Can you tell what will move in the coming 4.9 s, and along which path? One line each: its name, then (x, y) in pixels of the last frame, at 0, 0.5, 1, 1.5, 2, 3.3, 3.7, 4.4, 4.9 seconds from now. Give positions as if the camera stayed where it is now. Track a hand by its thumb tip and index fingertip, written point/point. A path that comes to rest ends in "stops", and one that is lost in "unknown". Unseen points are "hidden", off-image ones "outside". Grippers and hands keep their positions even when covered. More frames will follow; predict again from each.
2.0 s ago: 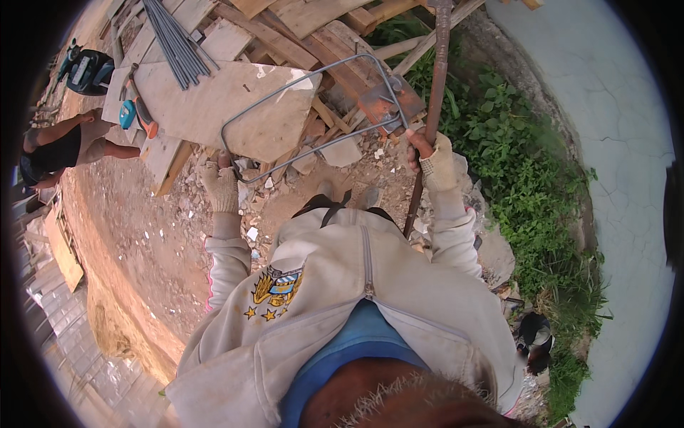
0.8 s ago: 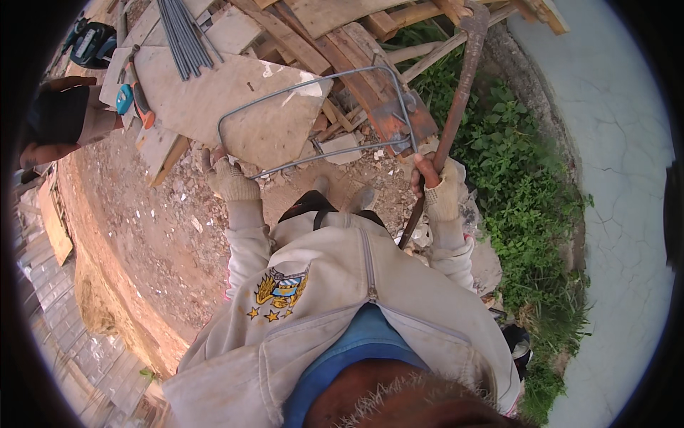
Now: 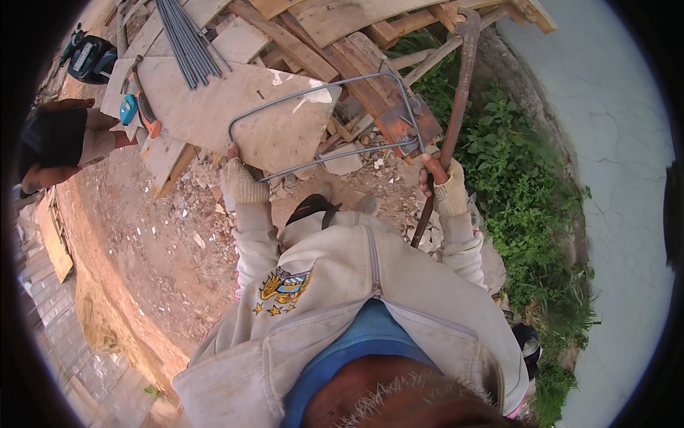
long rusty rebar bending lever: (454, 126) (466, 144) (478, 183) (480, 174) (476, 166) (449, 197) (425, 209) (415, 246) (404, 256)
left hand: (233, 145)/(236, 137) (235, 146)/(240, 137) (233, 146)/(237, 137) (232, 146)/(233, 139) (229, 144)/(231, 137) (254, 141)/(264, 133) (261, 147)/(273, 136) (264, 136)/(271, 124) (272, 134)/(281, 122)
right hand: (426, 155)/(429, 164) (444, 168)/(447, 182) (490, 227)/(502, 237) (508, 202)/(518, 205) (511, 194)/(519, 193) (441, 252)/(445, 249) (396, 251)/(403, 260) (379, 332)/(372, 337) (359, 330)/(360, 334)

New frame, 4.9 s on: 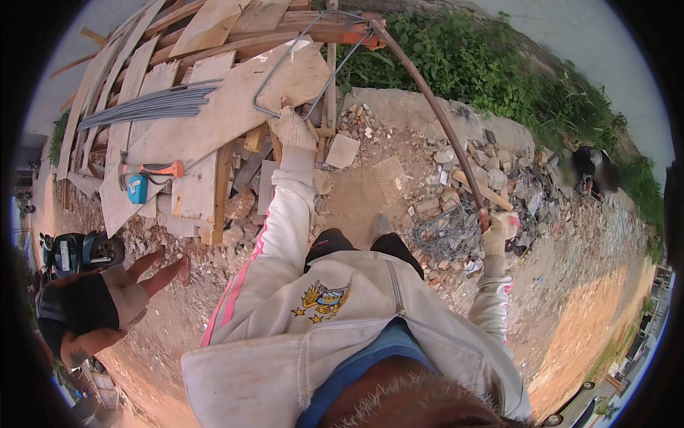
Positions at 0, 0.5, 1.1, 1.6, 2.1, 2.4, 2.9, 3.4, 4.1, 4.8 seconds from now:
bent rectangular rebar stirrup: (310, 64) (307, 65) (310, 63) (308, 66) (313, 65) (315, 64) (305, 65) (307, 68) (309, 67) outside
long rusty rebar bending lever: (446, 125) (406, 141) (422, 133) (409, 139) (420, 133) (421, 135) (400, 135) (355, 145) (351, 143) (540, 133)
left hand: (283, 96)/(281, 96) (290, 97)/(287, 94) (287, 97)/(280, 97) (293, 97)/(286, 97) (298, 99)/(312, 97) (303, 101)/(312, 99) (293, 98)/(292, 99) (292, 97)/(298, 99) (300, 104)/(305, 108) (435, 28)/(431, 33)
right hand: (482, 211)/(485, 222) (407, 253)/(405, 264) (447, 238)/(443, 246) (430, 254)/(426, 266) (437, 253)/(440, 265) (437, 251)/(440, 262) (403, 257)/(406, 269) (318, 250)/(319, 264) (317, 252)/(327, 261) (447, 238)/(447, 238)

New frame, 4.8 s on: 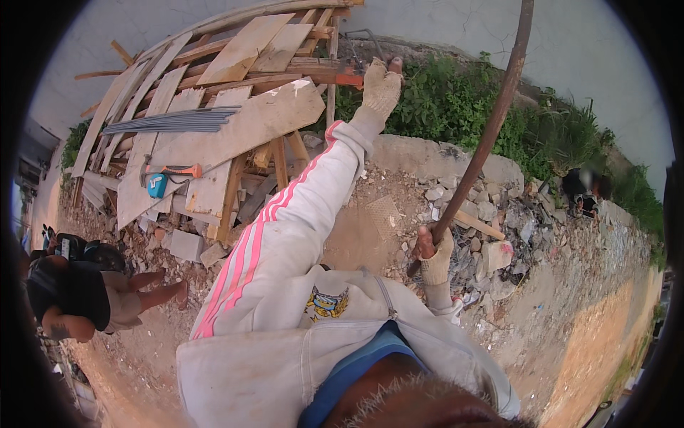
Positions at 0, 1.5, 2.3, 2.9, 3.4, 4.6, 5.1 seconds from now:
bent rectangular rebar stirrup: (366, 45) (402, 104) (503, 224) hidden hidden hidden hidden
long rusty rebar bending lever: (492, 131) (483, 186) (505, 310) (457, 327) (424, 239) hidden (422, 131)
left hand: (398, 62)/(396, 67) (321, 38)/(325, 43) (500, 185)/(498, 190) (420, 220)/(412, 211) (286, 102)/(284, 101) (187, 108)/(193, 109) (268, 42)/(270, 46)
right hand: (422, 230)/(424, 235) (461, 179)/(445, 179) (478, 313)/(477, 311) (424, 328)/(424, 329) (446, 239)/(448, 240) (453, 124)/(456, 125) (446, 121)/(449, 122)

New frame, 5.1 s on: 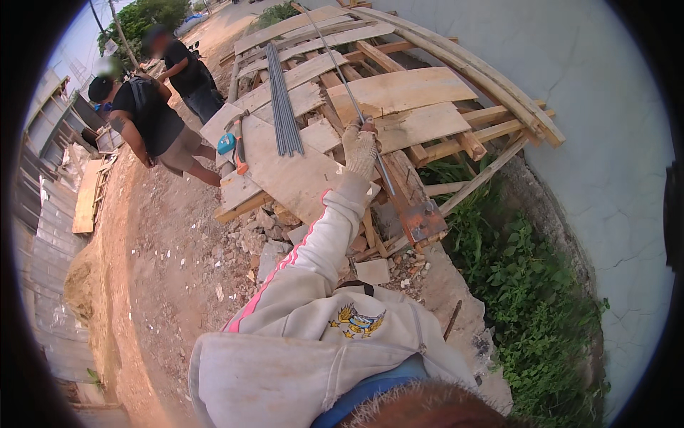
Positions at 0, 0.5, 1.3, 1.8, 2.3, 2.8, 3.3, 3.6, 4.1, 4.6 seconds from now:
long rusty rebar bending lever: (453, 319) (473, 297) (514, 240) (346, 177) (319, 163) (324, 187) stops
straight steel rebar rod: (357, 109) (398, 115) (305, 126) (258, 134) (250, 145) (283, 125) (463, 137) (459, 197) (434, 252) (431, 270)
left hand: (369, 115)/(372, 121) (406, 116)/(407, 116) (299, 149)/(305, 152) (246, 235)/(249, 234) (236, 250)/(241, 250) (265, 253)/(266, 251) (398, 261)/(394, 247) (436, 257)/(437, 251) (444, 274)/(447, 276) (438, 281)/(446, 295)
right hand: (477, 338)/(478, 341) (474, 333)/(475, 336) (491, 267)/(490, 272) (345, 179)/(353, 174) (324, 169)/(331, 161) (284, 130)/(285, 130) (459, 94)/(438, 90) (477, 243)/(469, 241) (452, 323)/(444, 322) (440, 336)/(430, 338)

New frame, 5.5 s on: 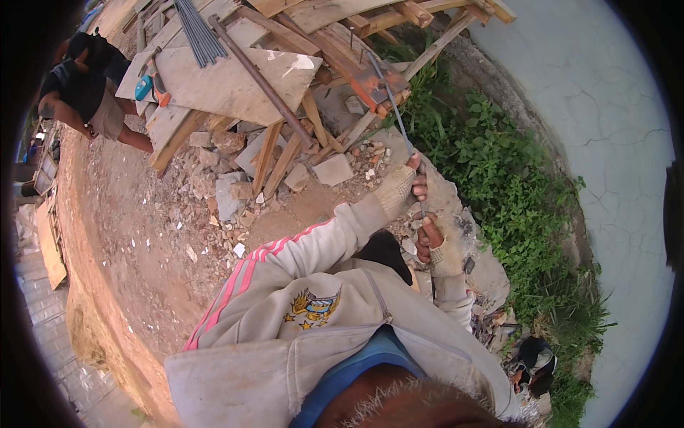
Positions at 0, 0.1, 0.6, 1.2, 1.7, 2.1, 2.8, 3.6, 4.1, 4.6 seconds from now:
long rusty rebar bending lever: (260, 80) (260, 80) (260, 80) (260, 80) (260, 80) (260, 80) (260, 80) (250, 65) (248, 71) (286, 66)
straight steel rebar rod: (406, 139) (406, 139) (408, 142) (409, 147) (406, 172) (433, 190) (387, 98) (355, 29) (350, 11) (356, 21)
left hand: (417, 153)/(421, 170) (416, 154)/(420, 171) (425, 164)/(429, 177) (422, 155)/(427, 167) (414, 177)/(412, 190) (429, 167)/(429, 181) (385, 150)/(394, 156) (294, 115)/(292, 125) (291, 122)/(291, 123) (327, 154)/(323, 159)
right hand: (426, 217)/(418, 220) (424, 219)/(416, 222) (437, 216)/(428, 218) (444, 272)/(441, 273) (414, 275)/(414, 280) (450, 277)/(456, 278) (445, 227)/(446, 229) (406, 124)/(399, 133) (387, 101)/(385, 114) (393, 98)/(403, 101)

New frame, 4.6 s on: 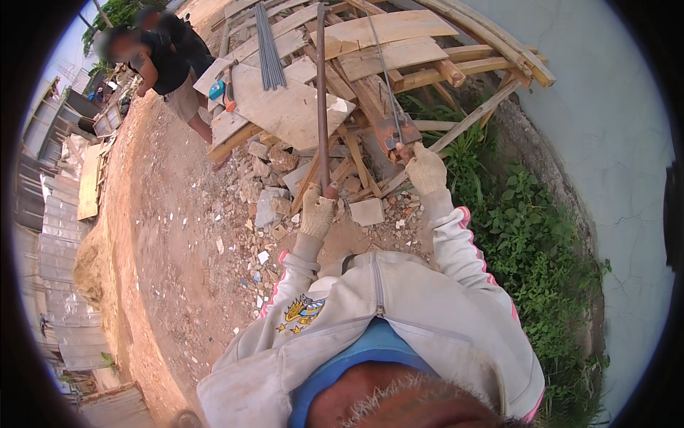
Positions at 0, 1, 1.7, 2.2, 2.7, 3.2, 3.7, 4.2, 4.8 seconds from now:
long rusty rebar bending lever: (322, 105) (476, 180) (464, 184) (466, 177) (471, 193) (484, 216) (439, 250) (448, 246) (388, 254)
straight steel rebar rod: (386, 75) (394, 98) (395, 97) (393, 95) (395, 95) (395, 97) (395, 90) (368, 89) (368, 89)
left hand: (339, 183)/(338, 186) (387, 72)/(385, 73) (403, 76)/(393, 78) (399, 75)/(391, 78) (397, 74)/(392, 77) (397, 73)/(397, 73) (404, 73)/(402, 70) (397, 152)/(393, 135) (389, 306)/(390, 314)
right hand: (408, 147)/(419, 152) (477, 249)/(479, 257) (504, 221)/(513, 234) (505, 202)/(517, 211) (523, 243)/(536, 243) (546, 290)/(548, 288) (443, 371)/(447, 370) (447, 355)/(452, 364) (380, 363)/(386, 362)

